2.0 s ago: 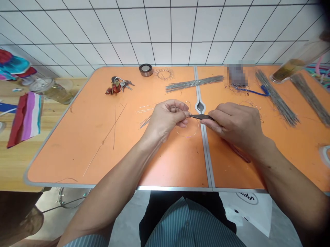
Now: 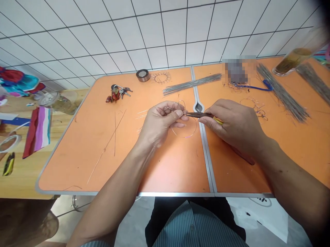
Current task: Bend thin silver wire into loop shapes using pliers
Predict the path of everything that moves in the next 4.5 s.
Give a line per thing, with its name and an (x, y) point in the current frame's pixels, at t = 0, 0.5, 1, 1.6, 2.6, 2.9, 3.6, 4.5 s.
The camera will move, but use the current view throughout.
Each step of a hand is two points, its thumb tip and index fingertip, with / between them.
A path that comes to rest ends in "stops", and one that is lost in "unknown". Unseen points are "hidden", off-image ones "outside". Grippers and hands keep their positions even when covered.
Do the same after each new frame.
thin silver wire loop: (184, 123) (184, 123) (184, 124) (183, 126) (181, 129) (183, 129) (182, 129) (181, 122)
left hand: (190, 110)/(183, 110) (191, 110)/(183, 110) (191, 111)/(182, 112) (190, 113)/(184, 119) (188, 114)/(182, 122) (190, 114)/(182, 121) (194, 113)/(183, 121) (182, 102)/(179, 114)
right hand: (201, 117)/(206, 118) (201, 117)/(206, 120) (201, 118)/(206, 122) (199, 119)/(206, 124) (200, 121)/(206, 122) (199, 121)/(207, 122) (200, 121)/(209, 125) (205, 115)/(207, 119)

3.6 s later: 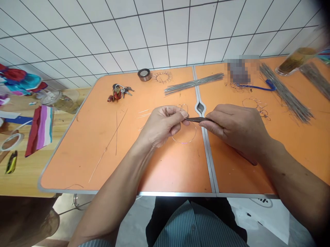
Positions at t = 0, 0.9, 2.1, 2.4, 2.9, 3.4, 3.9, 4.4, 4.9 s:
thin silver wire loop: (184, 128) (183, 122) (192, 128) (189, 129) (188, 128) (191, 129) stops
small yellow-handled pliers: (204, 120) (209, 114) (196, 132) stops
left hand: (196, 113)/(185, 120) (184, 102)/(182, 113) (200, 120)/(193, 120) (198, 119)/(191, 122) (194, 117)/(193, 121) (192, 109)/(197, 119) (196, 112)/(198, 119) (201, 118)/(197, 123) (201, 120)/(196, 125)
right hand: (202, 121)/(212, 125) (207, 114)/(209, 119) (197, 119)/(200, 118) (197, 120)/(201, 120) (200, 118)/(201, 117) (201, 116)/(198, 114) (202, 113)/(199, 112) (200, 115)/(198, 115) (200, 116)/(196, 115)

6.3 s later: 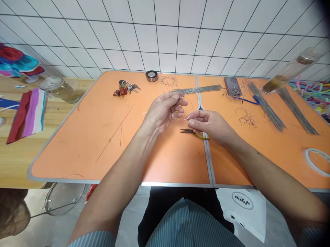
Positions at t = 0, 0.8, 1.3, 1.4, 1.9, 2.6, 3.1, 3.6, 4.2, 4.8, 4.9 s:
thin silver wire loop: (181, 109) (185, 112) (191, 110) (191, 110) (193, 111) (191, 113) (193, 108) (195, 110) (196, 113) (196, 117) (197, 117)
left hand: (181, 93)/(182, 97) (186, 96)/(185, 100) (195, 105)/(192, 107) (195, 106)/(192, 107) (198, 109)/(193, 110) (197, 102)/(193, 109) (196, 108)/(195, 110) (196, 109)/(195, 111) (196, 112)/(196, 112) (198, 117)/(195, 116) (198, 117)/(195, 117)
right hand: (183, 122)/(187, 122) (190, 117)/(193, 120) (196, 110)/(198, 113) (195, 110)/(197, 112) (195, 113)/(197, 115) (191, 113)/(193, 117) (197, 110)/(198, 112) (195, 108)/(199, 112) (197, 113)/(197, 112) stops

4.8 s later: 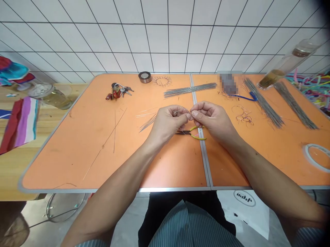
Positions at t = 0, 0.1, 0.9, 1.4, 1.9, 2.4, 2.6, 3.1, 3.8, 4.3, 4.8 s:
thin silver wire loop: (190, 118) (190, 118) (191, 125) (193, 127) (192, 135) (192, 137) (191, 136) (192, 135) (192, 134) stops
left hand: (191, 118)/(189, 117) (192, 118)/(188, 118) (195, 123)/(190, 122) (195, 123)/(191, 124) (197, 127)/(191, 130) (195, 131)/(192, 135) (195, 130)/(190, 133) (196, 127)/(191, 129) stops
right hand: (189, 113)/(192, 113) (191, 112)/(192, 111) (195, 118)/(194, 120) (194, 118)/(195, 122) (194, 119)/(195, 124) (193, 122)/(190, 125) (195, 121)/(191, 124) (198, 119)/(195, 120) (193, 117)/(192, 116) (194, 116)/(190, 111) (193, 113)/(191, 110)

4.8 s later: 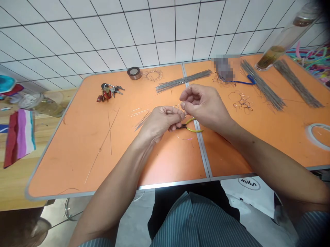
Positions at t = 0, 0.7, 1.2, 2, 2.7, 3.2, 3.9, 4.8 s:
thin silver wire loop: (185, 125) (187, 125) (187, 124) (179, 119) (180, 119) (178, 114) (176, 110) (173, 102)
small yellow-handled pliers: (189, 126) (189, 126) (189, 126) (189, 126) (189, 126) (189, 126) (189, 125) (183, 100)
left hand: (186, 119)/(183, 120) (189, 113)/(186, 119) (188, 113)/(179, 120) (180, 103)/(176, 111) (181, 101)/(176, 110) (174, 96)/(169, 105) (170, 90)/(167, 102) (157, 86)/(158, 98)
right hand: (184, 105)/(182, 102) (183, 105)/(184, 99) (181, 104)/(183, 98) (187, 109)/(183, 112) (190, 108)/(183, 113) (194, 123)/(191, 114) (192, 125)/(193, 127) (190, 106)/(177, 95)

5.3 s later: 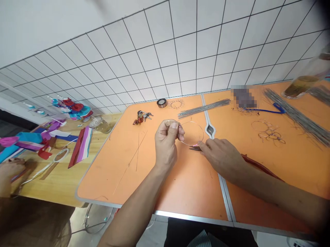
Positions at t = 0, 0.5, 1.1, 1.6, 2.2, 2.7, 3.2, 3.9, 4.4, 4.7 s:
thin silver wire loop: (191, 134) (193, 137) (194, 140) (182, 132) (186, 133) (199, 142) (196, 145) (194, 142) (197, 141) (195, 138)
small yellow-handled pliers: (201, 148) (206, 158) stops
large red-handled pliers: (251, 162) (245, 163) (251, 157) (211, 135) (213, 138) (207, 124) (205, 129) (204, 133) (208, 125) (211, 114)
left hand: (179, 121)/(178, 130) (183, 125)/(178, 134) (187, 125)/(181, 131) (173, 118)/(173, 126) (174, 118)/(174, 127) (191, 127)/(190, 134) (194, 128)/(191, 135) (199, 136)/(193, 139) (194, 130)/(188, 132) (189, 127)/(184, 129)
right hand: (204, 150)/(201, 146) (241, 171)/(242, 158) (236, 156)/(234, 149) (215, 141)/(208, 139) (216, 138)/(212, 137) (194, 134)/(199, 131) (194, 136)/(197, 136) (199, 139)/(201, 141) (196, 131)/(201, 133) (204, 113)/(200, 119)

